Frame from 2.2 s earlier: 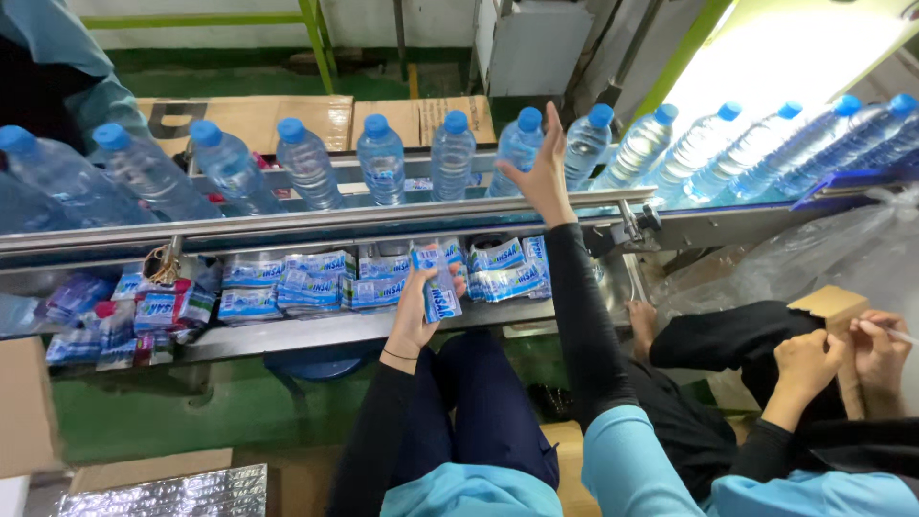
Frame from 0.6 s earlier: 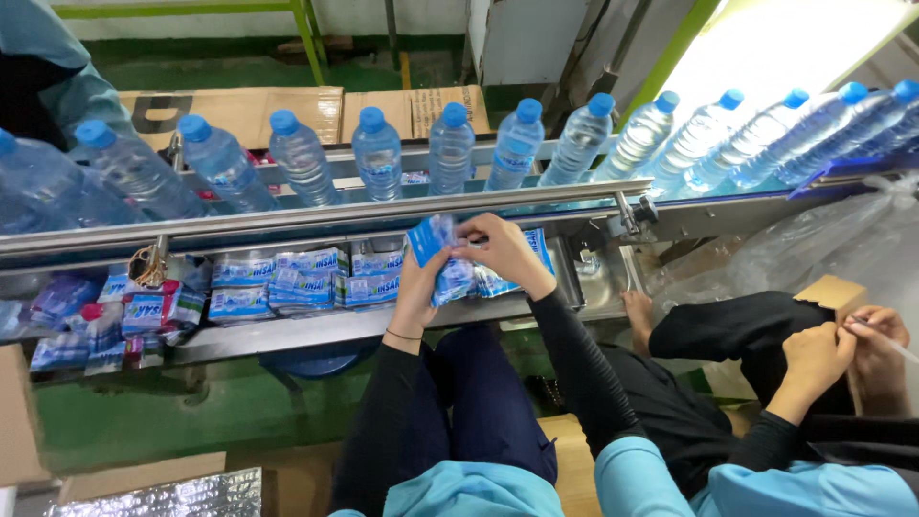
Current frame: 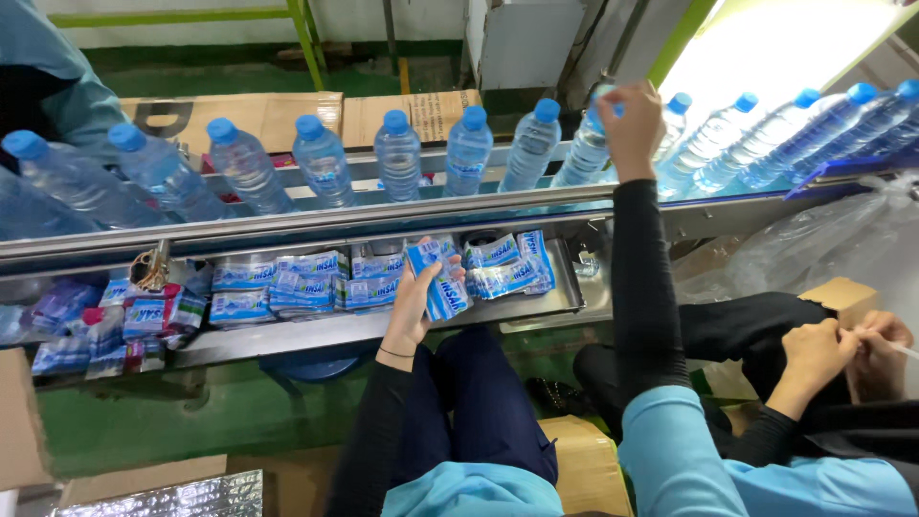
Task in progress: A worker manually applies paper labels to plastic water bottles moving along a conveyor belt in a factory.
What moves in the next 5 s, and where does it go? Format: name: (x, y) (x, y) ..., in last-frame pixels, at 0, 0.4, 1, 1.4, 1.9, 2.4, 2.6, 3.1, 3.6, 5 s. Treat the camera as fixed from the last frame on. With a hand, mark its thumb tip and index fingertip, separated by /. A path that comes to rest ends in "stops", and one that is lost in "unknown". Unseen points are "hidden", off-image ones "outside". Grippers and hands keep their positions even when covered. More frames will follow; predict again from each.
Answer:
stack of blue labels: (438, 279) (437, 273) (447, 282) (440, 300) (430, 323) (391, 459) (384, 466) (348, 424) (357, 420) (427, 295)
blue sleeve label: (603, 108) (420, 163) stops
blue sleeve label: hidden hidden (538, 152) (613, 115) (548, 151) stops
left hand: (437, 269)/(426, 246) (443, 273)/(431, 241) (447, 267)/(441, 250) (440, 292)/(429, 266) (446, 313)/(438, 286) (387, 515)/(404, 461) (379, 497)/(398, 463) (359, 444)/(358, 413) (364, 440)/(365, 414) (436, 298)/(422, 270)
right hand: (596, 93)/(600, 102) (553, 148)/(610, 115) (538, 187)/(535, 175) (617, 99)/(621, 99) (558, 147)/(636, 94) (513, 423)/(519, 409) (510, 499)/(528, 488) (512, 468)/(517, 474) (855, 307)/(838, 335) (434, 146)/(466, 90)

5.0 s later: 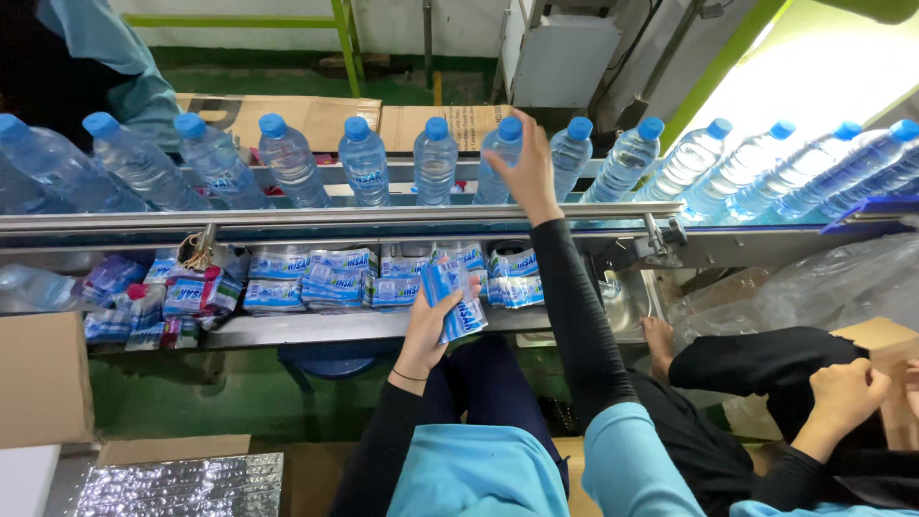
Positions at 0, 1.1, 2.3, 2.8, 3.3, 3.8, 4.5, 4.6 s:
stack of blue labels: (452, 297) (467, 288) (468, 285) (474, 265) (480, 291) (468, 295) (491, 299) (487, 300)
blue sleeve label: (500, 155) (322, 168) (322, 168) (322, 168) (322, 168) (322, 168) hidden hidden
blue sleeve label: hidden (550, 145) (456, 167) stops
blue sleeve label: hidden hidden (595, 149) (338, 159) stops
blue sleeve label: hidden hidden hidden (523, 244) (684, 117) (474, 161) stops
blue sleeve label: hidden hidden hidden hidden hidden hidden (702, 121) (728, 110)
left hand: (461, 301)/(448, 273) (476, 285)/(458, 260) (474, 277)/(464, 248) (489, 249)/(475, 241) (485, 282)/(479, 255) (476, 292)/(461, 268) (498, 289)/(482, 267) (492, 299)/(484, 265)
right hand: (474, 152)/(510, 101) (514, 143)/(559, 100) (550, 144)/(597, 109) (512, 256)/(518, 249) (644, 117)/(649, 110) (589, 166)/(653, 133) (664, 127)/(672, 111) (707, 106)/(692, 115)

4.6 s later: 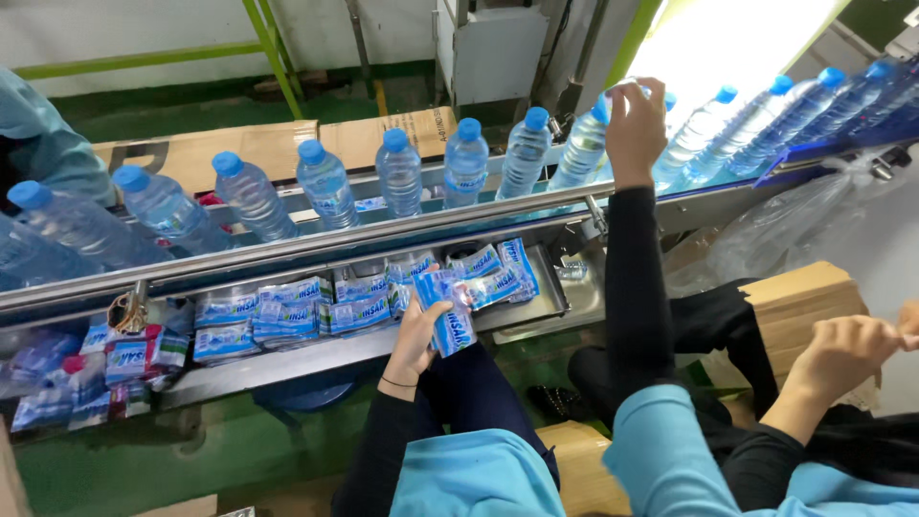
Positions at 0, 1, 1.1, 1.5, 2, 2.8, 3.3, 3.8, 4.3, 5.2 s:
stack of blue labels: (445, 310) (439, 349) (447, 377) (416, 410) (413, 414) (415, 413) (421, 416) (413, 380) (400, 287) (405, 294)
blue sleeve label: (615, 101) (479, 171) stops
blue sleeve label: hidden (448, 329) (448, 367) (458, 385) (448, 393) (446, 396) (472, 198) (426, 168) (190, 218) (190, 218)
blue sleeve label: hidden hidden hidden hidden hidden hidden hidden hidden (411, 276) (141, 232)
left hand: (450, 308)/(437, 275) (445, 335)/(436, 320) (449, 358)/(443, 339) (428, 392)/(431, 367) (423, 388)/(422, 372) (425, 388)/(424, 373) (434, 393)/(438, 376) (418, 369)/(412, 348) (405, 278)/(394, 269) (412, 280)/(408, 284)
right hand: (620, 89)/(609, 100) (458, 345)/(463, 339) (451, 380)/(453, 375) (466, 384)/(451, 371) (449, 391)/(437, 384) (448, 390)/(435, 386) (482, 218)/(465, 200) (394, 175)/(433, 113) (438, 260)/(440, 252) (419, 184)/(470, 111)

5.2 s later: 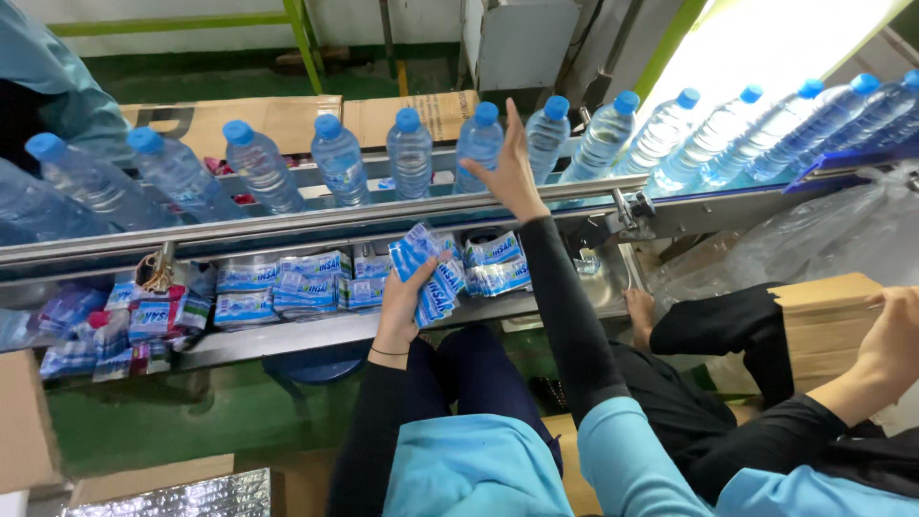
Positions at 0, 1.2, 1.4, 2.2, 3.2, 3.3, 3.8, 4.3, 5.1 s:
stack of blue labels: (428, 273) (437, 281) (432, 271) (448, 281) (457, 279) (457, 283) (448, 283) (446, 266) (450, 275)
blue sleeve label: hidden (516, 142) (348, 177) stops
blue sleeve label: hidden hidden hidden (565, 114) (482, 162) stops
blue sleeve label: hidden hidden hidden hidden (544, 137) (587, 89) (504, 138) (464, 163) (464, 163)
blue sleeve label: hidden hidden hidden hidden hidden hidden hidden (475, 221) (462, 253)
left hand: (437, 259)/(432, 263) (440, 280)/(433, 250) (442, 259)/(438, 249) (453, 273)/(441, 257) (456, 260)/(449, 242) (459, 268)/(446, 254) (452, 276)/(449, 263) (462, 259)/(455, 246) (464, 260)/(431, 244)
right hand: (451, 162)/(509, 89) (485, 152)/(542, 79) (466, 219)/(475, 179) (559, 103)/(569, 92) (529, 147)/(537, 138) (576, 95)/(572, 101) (474, 141)/(519, 79) (483, 249)/(488, 240) (472, 275)/(466, 265)

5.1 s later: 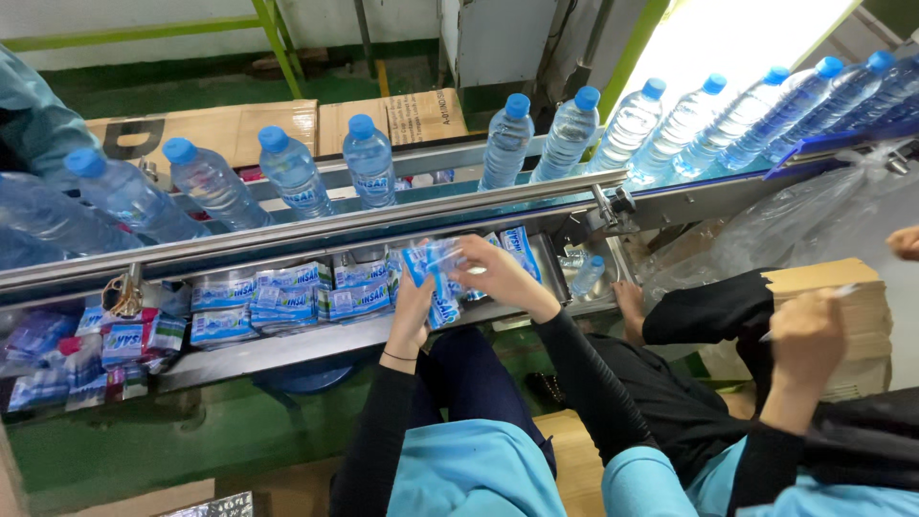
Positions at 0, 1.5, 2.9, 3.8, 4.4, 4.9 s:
stack of blue labels: (429, 283) (415, 280) (422, 273) (414, 297) (424, 303) (425, 356)
blue sleeve label: (442, 258) (216, 200) stops
blue sleeve label: hidden (419, 267) (327, 182) stops
blue sleeve label: hidden hidden (432, 265) (505, 157) stops
blue sleeve label: hidden hidden hidden hidden (548, 129) (586, 115)
left hand: (442, 267)/(410, 251) (424, 258)/(422, 256) (431, 260)/(415, 241) (419, 286)/(407, 267) (430, 286)/(421, 268) (430, 341)/(423, 315)
right hand: (452, 282)/(445, 271) (431, 281)/(433, 264) (455, 280)/(450, 278) (513, 180)/(551, 150) (550, 161)/(560, 137) (561, 111)/(593, 80)

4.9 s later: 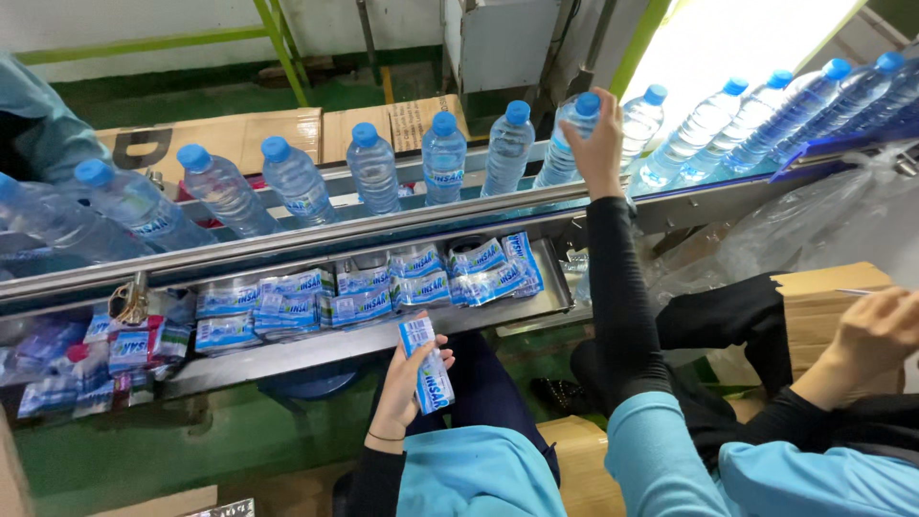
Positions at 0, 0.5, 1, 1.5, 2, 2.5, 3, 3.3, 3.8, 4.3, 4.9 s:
stack of blue labels: (427, 363) (438, 363) (436, 411) (419, 411) (414, 408) (435, 410) (441, 370) (424, 332) (412, 295) (420, 317) (419, 286)
blue sleeve label: (577, 126) (504, 166) stops
blue sleeve label: hidden hidden (449, 391) (447, 383) (447, 385) (513, 157) (458, 168) (407, 190) stops
blue sleeve label: hidden hidden hidden hidden hidden hidden hidden hidden (421, 267) (499, 112) (447, 176)
left hand: (431, 348)/(425, 322) (448, 348)/(444, 339) (444, 395)/(443, 371) (419, 386)/(421, 367) (422, 389)/(421, 369) (448, 395)/(454, 373) (450, 359)/(445, 329) (426, 329)/(412, 299) (417, 281)/(407, 271) (416, 308)/(410, 283) (423, 278)/(412, 266)
right hand: (559, 119)/(591, 88) (465, 341)/(461, 312) (463, 393)/(451, 392) (457, 383)/(450, 383) (454, 381)/(446, 381) (554, 165)/(531, 149) (467, 161)/(510, 106) (450, 180)/(483, 116) (430, 283)/(433, 272) (490, 112)/(494, 115) (434, 285)/(431, 264)

